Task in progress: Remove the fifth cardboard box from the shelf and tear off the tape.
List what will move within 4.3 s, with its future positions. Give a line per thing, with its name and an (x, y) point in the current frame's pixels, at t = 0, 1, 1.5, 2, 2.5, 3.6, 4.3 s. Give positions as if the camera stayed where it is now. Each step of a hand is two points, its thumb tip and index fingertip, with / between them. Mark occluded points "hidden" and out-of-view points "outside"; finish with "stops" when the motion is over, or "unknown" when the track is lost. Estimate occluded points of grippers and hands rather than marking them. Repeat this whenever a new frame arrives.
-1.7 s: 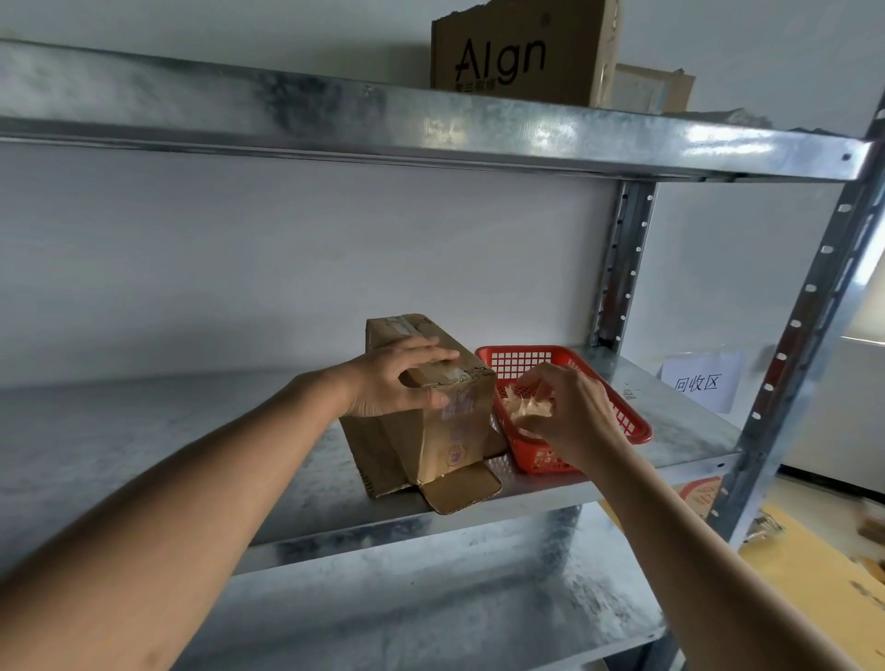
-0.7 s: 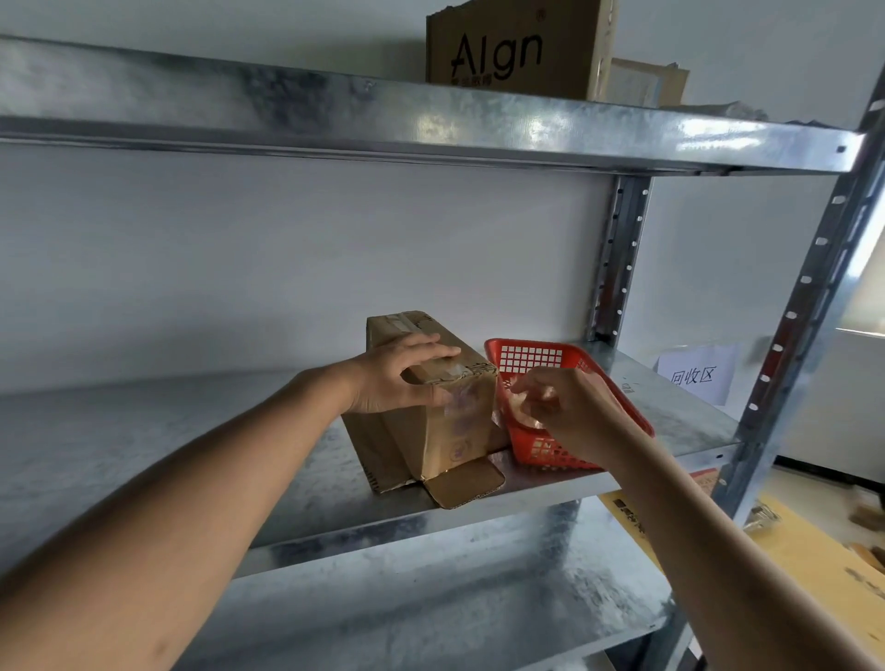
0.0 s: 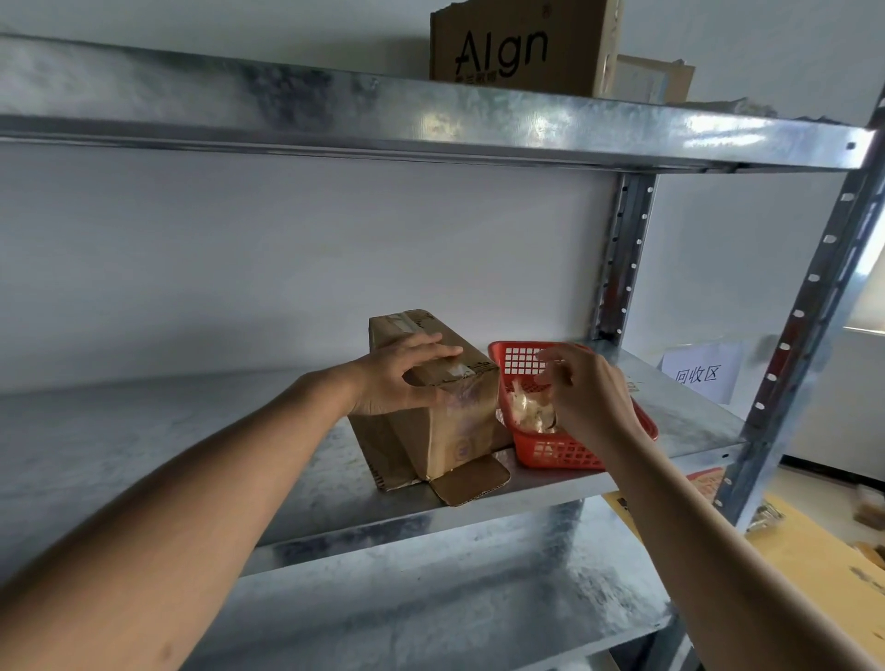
small brown cardboard box: (430, 407) (352, 428) stops
strip of clear tape: (431, 343) (405, 367) (405, 367) (406, 368) (404, 367) (416, 370) (420, 368)
left hand: (459, 400)/(465, 350) (384, 359)/(387, 365) (392, 353)/(393, 363) (384, 349)/(390, 367) (380, 353)/(400, 363) (398, 359)/(419, 369) (400, 362)/(425, 368)
right hand: (551, 364)/(539, 353) (422, 370)/(429, 368) (421, 364)/(434, 353) (441, 355)/(445, 369) (440, 368)/(440, 359) (444, 386)/(432, 383) (441, 386)/(433, 386)

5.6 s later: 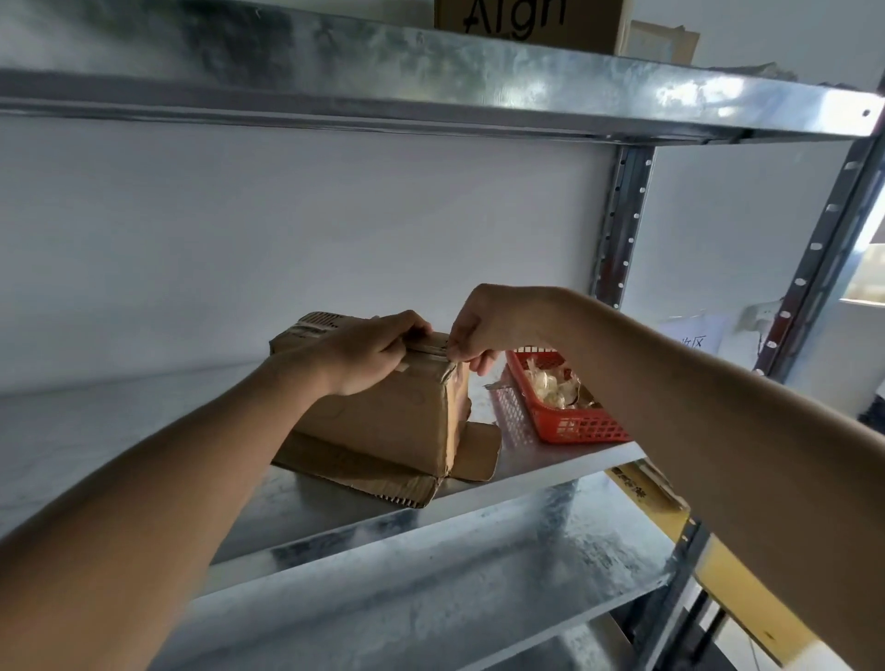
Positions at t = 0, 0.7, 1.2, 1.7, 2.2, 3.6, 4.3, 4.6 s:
strip of clear tape: (431, 350) (430, 355) (432, 359) (447, 362) (443, 360) (450, 353) (433, 351) (424, 347)
left hand: (402, 340)/(428, 338) (413, 345)/(427, 354) (412, 343)/(440, 349) (417, 345)/(444, 331) (458, 400)/(448, 331) (452, 355)/(449, 320) (444, 361)/(412, 297) (462, 348)/(410, 354)
right hand: (455, 358)/(456, 358) (467, 347)/(455, 359) (462, 358)/(451, 356) (468, 389)/(465, 379) (463, 371)/(468, 376) (453, 362)/(461, 355) (453, 337)/(446, 341) (452, 334)/(447, 340)

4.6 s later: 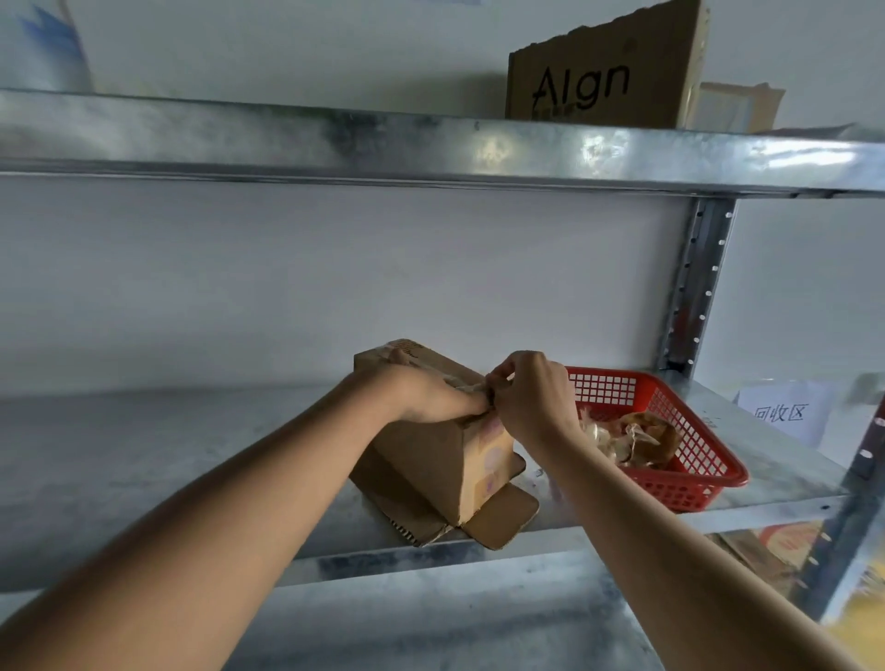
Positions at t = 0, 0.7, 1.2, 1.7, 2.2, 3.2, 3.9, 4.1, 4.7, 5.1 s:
small brown cardboard box: (436, 443) (378, 459) (353, 434) (352, 436) (350, 434) (349, 430) (427, 427) (444, 426) (455, 425) (458, 427)
strip of clear tape: (473, 386) (444, 379) (448, 362) (442, 396) (439, 366) (403, 443) (528, 427) (554, 454) (564, 453) (588, 498)
left hand: (506, 390)/(459, 392) (426, 431)/(387, 411) (297, 411)/(339, 365) (387, 418)/(389, 367) (378, 415)/(382, 367) (377, 410)/(384, 366) (475, 402)/(467, 365) (493, 402)/(480, 363) (502, 398)/(481, 364) (502, 400)/(481, 365)
right hand: (501, 375)/(496, 381) (467, 386)/(461, 388) (556, 325)/(550, 323) (447, 411)/(443, 394) (474, 366)/(464, 339) (453, 397)/(444, 389) (572, 402)/(593, 374) (599, 418)/(599, 418) (606, 425)/(624, 456) (612, 441)/(626, 439)

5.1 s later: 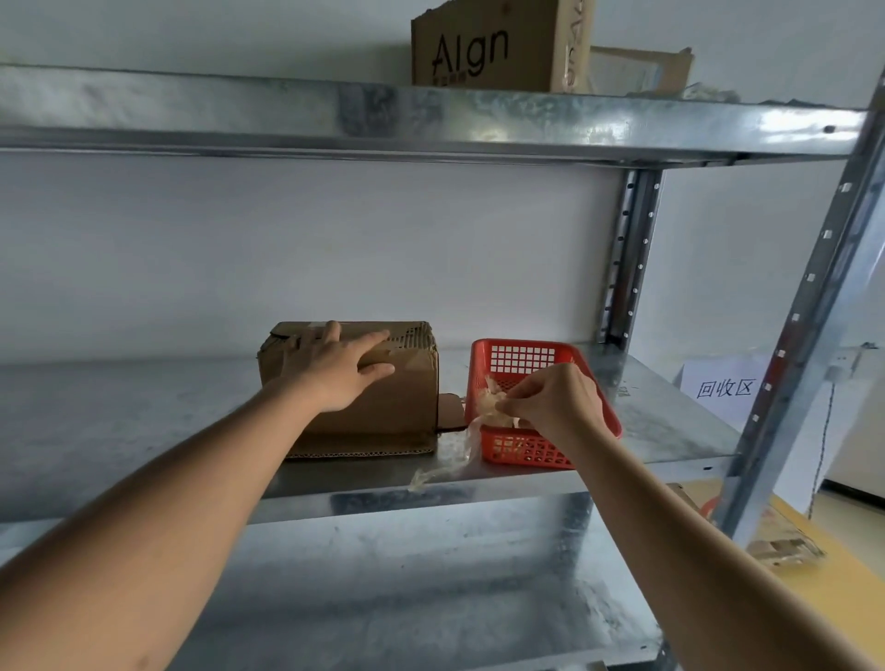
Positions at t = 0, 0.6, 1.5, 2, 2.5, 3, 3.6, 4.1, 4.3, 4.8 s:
small brown cardboard box: (354, 390) (355, 389) (354, 390) (355, 389) (355, 388) (355, 388) (357, 390) (336, 390) (337, 389) (339, 378)
strip of clear tape: (463, 454) (453, 404) (493, 430) (520, 431) (484, 401) (479, 411) (479, 411) hidden hidden hidden
left hand: (393, 364)/(384, 332) (394, 363)/(386, 331) (394, 362)/(386, 330) (394, 363)/(384, 331) (394, 362)/(387, 331) (394, 362)/(386, 331) (387, 371)/(385, 330) (289, 337)/(298, 358) (295, 365)/(318, 343) (295, 379)/(284, 303)
right hand: (496, 402)/(510, 400) (518, 379)/(512, 362) (539, 401)/(545, 388) (517, 368)/(526, 352) (508, 385)/(511, 375) (480, 344)/(474, 323) (403, 374)/(416, 328) (379, 370)/(400, 358) (398, 306)/(399, 361) (383, 386)/(397, 318)

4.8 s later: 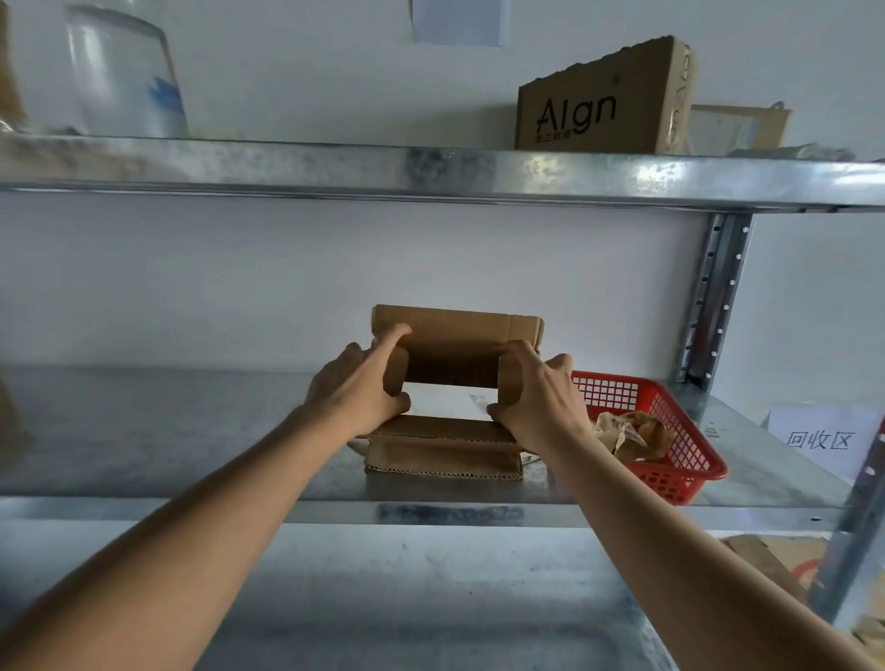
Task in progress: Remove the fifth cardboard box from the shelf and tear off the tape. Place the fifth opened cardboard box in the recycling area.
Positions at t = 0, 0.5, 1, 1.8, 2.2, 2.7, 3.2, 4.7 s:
small brown cardboard box: (451, 397) (442, 399) (457, 403) (358, 479) outside outside outside outside
left hand: (412, 395)/(408, 328) (362, 377)/(342, 333) (375, 391)/(341, 355) (295, 430)/(257, 368) (390, 564)/(357, 472) outside outside outside/(872, 555)
right hand: (490, 407)/(505, 346) (532, 367)/(515, 376) (552, 356)/(547, 336) (426, 553)/(508, 442) outside outside unknown

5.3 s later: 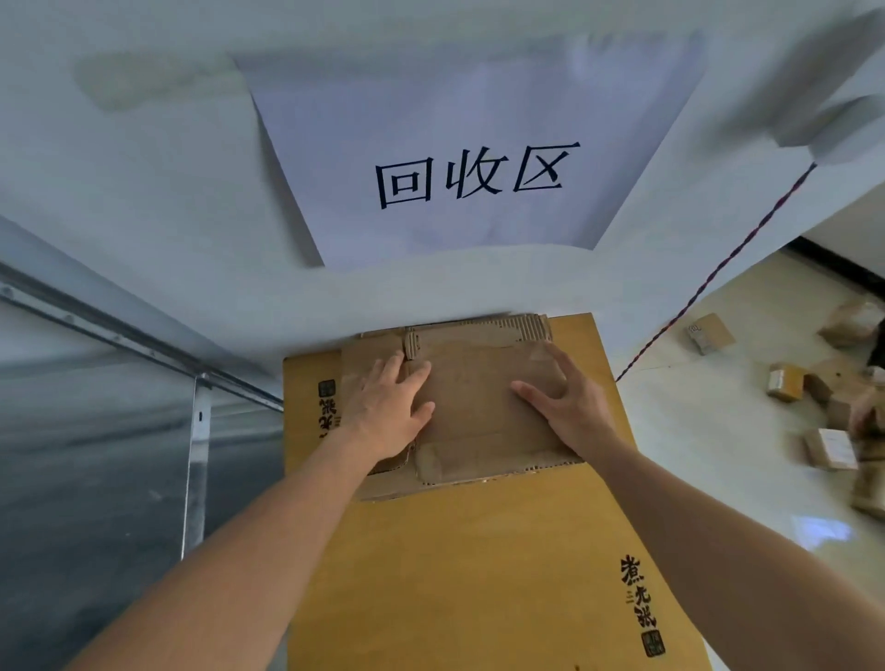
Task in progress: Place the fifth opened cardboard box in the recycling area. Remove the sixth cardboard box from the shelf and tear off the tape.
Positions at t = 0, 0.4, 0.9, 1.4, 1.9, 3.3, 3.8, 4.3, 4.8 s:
small brown cardboard box: (463, 401) (456, 394) (452, 398) (451, 400) (450, 401) (485, 374) (485, 374) hidden hidden
left hand: (434, 402)/(426, 357) (436, 404)/(422, 352) (428, 439)/(432, 364) (413, 448)/(428, 364) (410, 446)/(429, 365) unknown
right hand: (512, 378)/(542, 336) (507, 367)/(536, 343) (485, 439)/(471, 350) (472, 417)/(467, 351) (475, 420)/(469, 353) unknown

